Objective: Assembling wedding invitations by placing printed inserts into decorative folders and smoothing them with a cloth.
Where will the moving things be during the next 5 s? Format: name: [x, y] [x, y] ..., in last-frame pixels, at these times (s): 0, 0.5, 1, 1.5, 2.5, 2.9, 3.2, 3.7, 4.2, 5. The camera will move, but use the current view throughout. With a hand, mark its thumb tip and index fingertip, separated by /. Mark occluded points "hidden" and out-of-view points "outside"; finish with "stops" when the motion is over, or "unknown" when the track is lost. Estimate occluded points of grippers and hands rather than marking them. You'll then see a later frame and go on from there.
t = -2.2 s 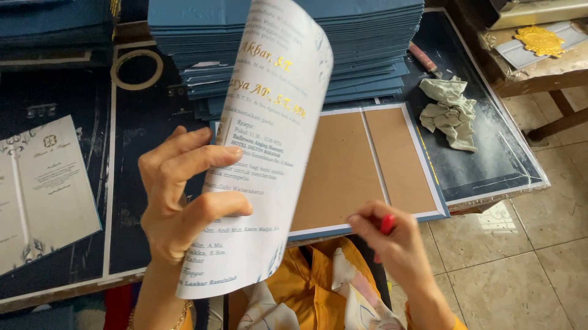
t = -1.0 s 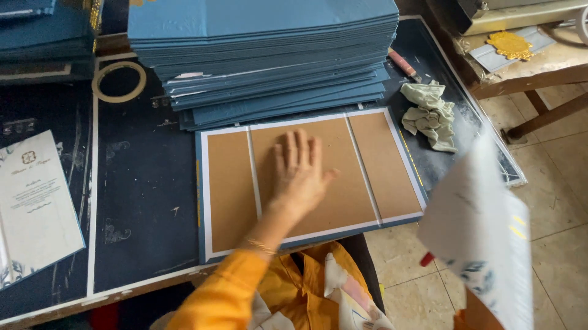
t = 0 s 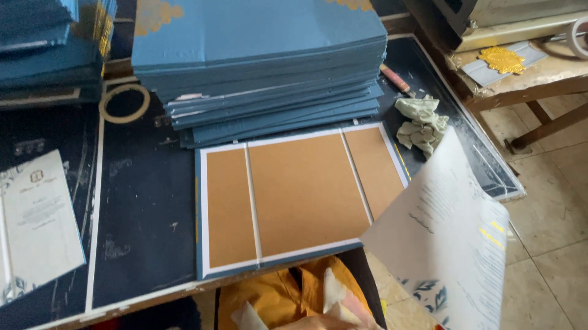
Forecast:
white printed invitation insert: [446, 234] [379, 229] [294, 196] [296, 200] [279, 206] [295, 196] [309, 196] [311, 192] [305, 201] [300, 197]
blue folder with brown lining: [301, 197] [301, 197] [301, 197] [301, 197] [301, 197] [301, 197] [301, 197] [301, 197] [314, 267] [362, 254]
red pen-like tool: hidden hidden [440, 197] [448, 200] [447, 198] [442, 199] [447, 202] [443, 201] [443, 220] [434, 224]
left hand: [326, 294]/[324, 251] [306, 248]/[300, 250] [179, 251]/[174, 257] [187, 255]/[182, 259] [195, 257]/[179, 246] [194, 186]/[188, 157] [185, 218]/[182, 181] [190, 216]/[184, 177] [208, 225]/[193, 186] [406, 163]/[386, 128]
right hand: [393, 245]/[396, 238] [381, 198]/[386, 195] [418, 203]/[424, 208] [422, 210]/[428, 213] [428, 208]/[428, 209] [429, 206]/[439, 213] [425, 207]/[433, 212] [428, 205]/[433, 212] [428, 215]/[433, 219] [422, 210]/[426, 214]

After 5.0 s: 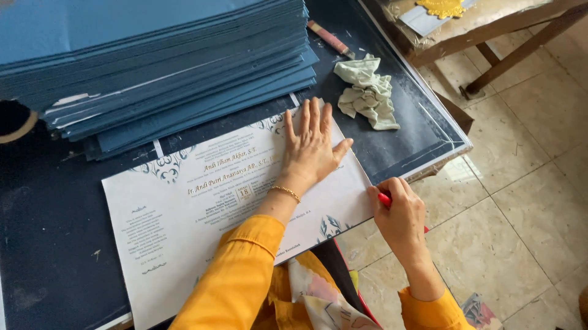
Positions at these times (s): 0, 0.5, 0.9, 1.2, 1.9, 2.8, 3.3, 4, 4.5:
white printed invitation insert: [234, 204] [206, 213] [197, 238] [194, 218] stops
blue folder with brown lining: [317, 245] [300, 253] [257, 280] hidden hidden hidden hidden hidden hidden
red pen-like tool: [386, 200] [389, 194] [386, 193] [422, 221] [305, 164] [331, 226] [308, 162] [267, 307] [255, 309]
left hand: [351, 142]/[327, 107] [314, 149]/[294, 114] [127, 198]/[98, 168] [305, 259]/[277, 208] [308, 247]/[280, 202] [272, 245]/[277, 202] [276, 244]/[275, 201] [189, 235]/[152, 210] [175, 238]/[140, 216]
right hand: [373, 189]/[378, 191] [376, 188]/[386, 187] [372, 186]/[383, 192] [365, 197]/[387, 178] [271, 117]/[275, 122] [296, 172]/[302, 176] [272, 115]/[275, 122] [229, 255]/[228, 239] [221, 253]/[213, 232]

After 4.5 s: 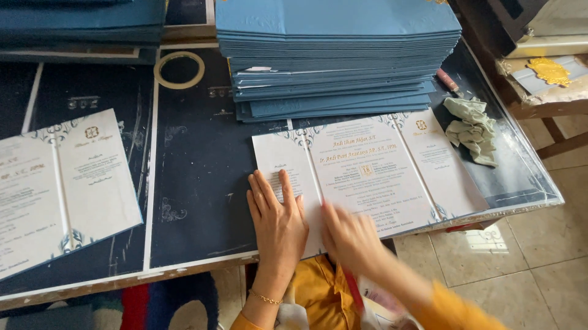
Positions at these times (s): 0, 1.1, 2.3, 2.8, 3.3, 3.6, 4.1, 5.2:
crumpled pale green cloth: [471, 128] [471, 128] [471, 128] [385, 134] [379, 144] [363, 155] [502, 198] [457, 213]
red pen-like tool: [349, 280] [321, 196] [446, 130] [416, 145] [415, 144] [404, 202] [523, 182] [504, 235]
left hand: [299, 198]/[282, 170] [300, 196]/[283, 171] [361, 217]/[347, 177] [359, 215]/[345, 173] [361, 224]/[339, 180] [339, 236]/[349, 194] [384, 255]/[362, 188] [404, 227]/[424, 194]
right hand: [325, 224]/[322, 204] [304, 151]/[307, 142] [414, 119]/[411, 118] [376, 128]/[378, 124] [376, 119]/[372, 116] [362, 171]/[363, 151] [506, 186]/[523, 193] [465, 218]/[475, 223]

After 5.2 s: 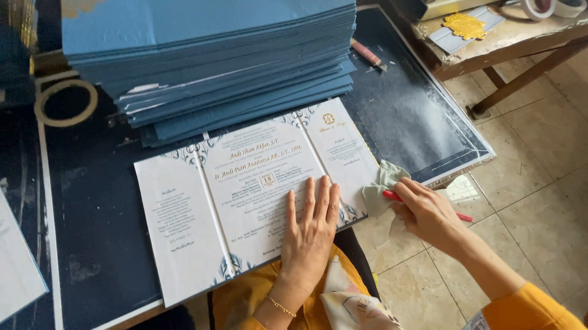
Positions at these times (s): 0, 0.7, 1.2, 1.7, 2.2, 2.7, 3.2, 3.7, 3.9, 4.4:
crumpled pale green cloth: [384, 192] [348, 206] [317, 141] [296, 153] [253, 151] [160, 179] [132, 248] [274, 140] [321, 129] [201, 244]
red pen-like tool: [424, 206] [391, 227] [344, 151] [311, 127] [292, 135] [205, 168] [194, 232] [316, 133] [360, 147] [264, 258]
left hand: [327, 222]/[336, 186] [321, 217]/[313, 187] [318, 237]/[291, 191] [218, 220]/[172, 194] [145, 206]/[137, 179] [125, 190]/[133, 169] [125, 189]/[138, 171] [127, 185]/[126, 161] stops
right hand: [388, 197]/[398, 200] [359, 228]/[353, 224] [311, 149]/[312, 147] [284, 133]/[272, 124] [268, 139]/[262, 125] [161, 185]/[148, 172] [154, 258]/[154, 257] [287, 135]/[286, 117] [327, 130]/[333, 113] [228, 275]/[218, 242]

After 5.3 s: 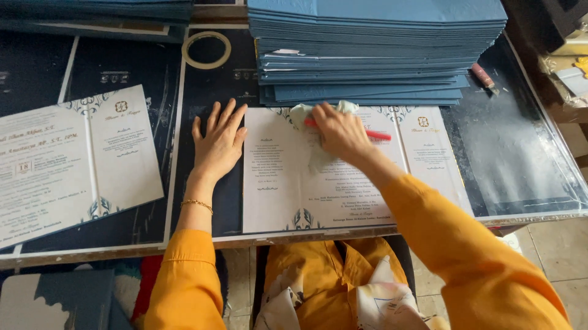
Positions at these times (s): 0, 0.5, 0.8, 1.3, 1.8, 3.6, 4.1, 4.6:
blue folder with brown lining: hidden hidden hidden hidden hidden [41, 190] [63, 179] [71, 181]
crumpled pale green cloth: [317, 128] [320, 142] [304, 154] [294, 118] [389, 165] [468, 165] stops
red pen-like tool: [358, 132] [361, 143] [334, 168] [340, 129] [413, 205] [495, 163] [490, 157] [486, 151]
open assembled invitation: [60, 165] [60, 165] [60, 165] [60, 165] [60, 165] [60, 165] [74, 109] hidden
left hand: [245, 130]/[246, 108] [244, 130]/[246, 108] [244, 130]/[246, 108] [244, 127]/[245, 110] [256, 138]/[252, 117] [52, 86]/[46, 69] outside unknown
right hand: [321, 124]/[316, 118] [317, 144]/[316, 147] [293, 169]/[288, 166] [297, 124]/[295, 108] [384, 180]/[384, 177] [472, 144]/[483, 143] unknown

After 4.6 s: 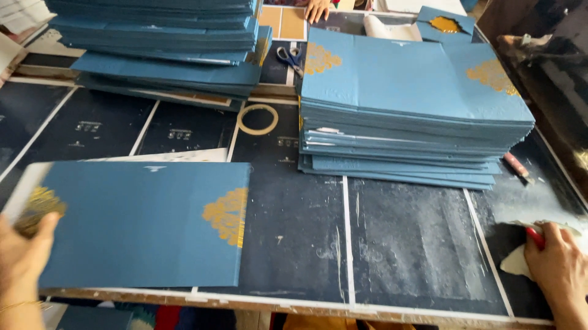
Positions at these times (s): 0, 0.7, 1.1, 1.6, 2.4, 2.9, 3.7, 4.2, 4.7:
blue folder with brown lining: [126, 214] [153, 224] [161, 210] stops
blue folder with brown lining: [409, 78] [409, 78] [409, 78] [409, 78] [410, 78] [432, 121] [395, 246] stops
crumpled pale green cloth: [522, 252] [515, 247] [517, 249] [522, 224] [530, 222] [525, 230] [519, 195] [534, 195] [534, 195]
red pen-like tool: [537, 240] [534, 235] [570, 265] [573, 241] [587, 240] outside outside [405, 168] [394, 173]
right hand: [528, 235]/[539, 229] [524, 230]/[540, 223] [516, 222]/[540, 216] [532, 207]/[545, 207] [530, 198]/[582, 186] [539, 200]/[576, 192] [540, 190]/[537, 178] [361, 182]/[355, 186] [354, 187]/[345, 183]

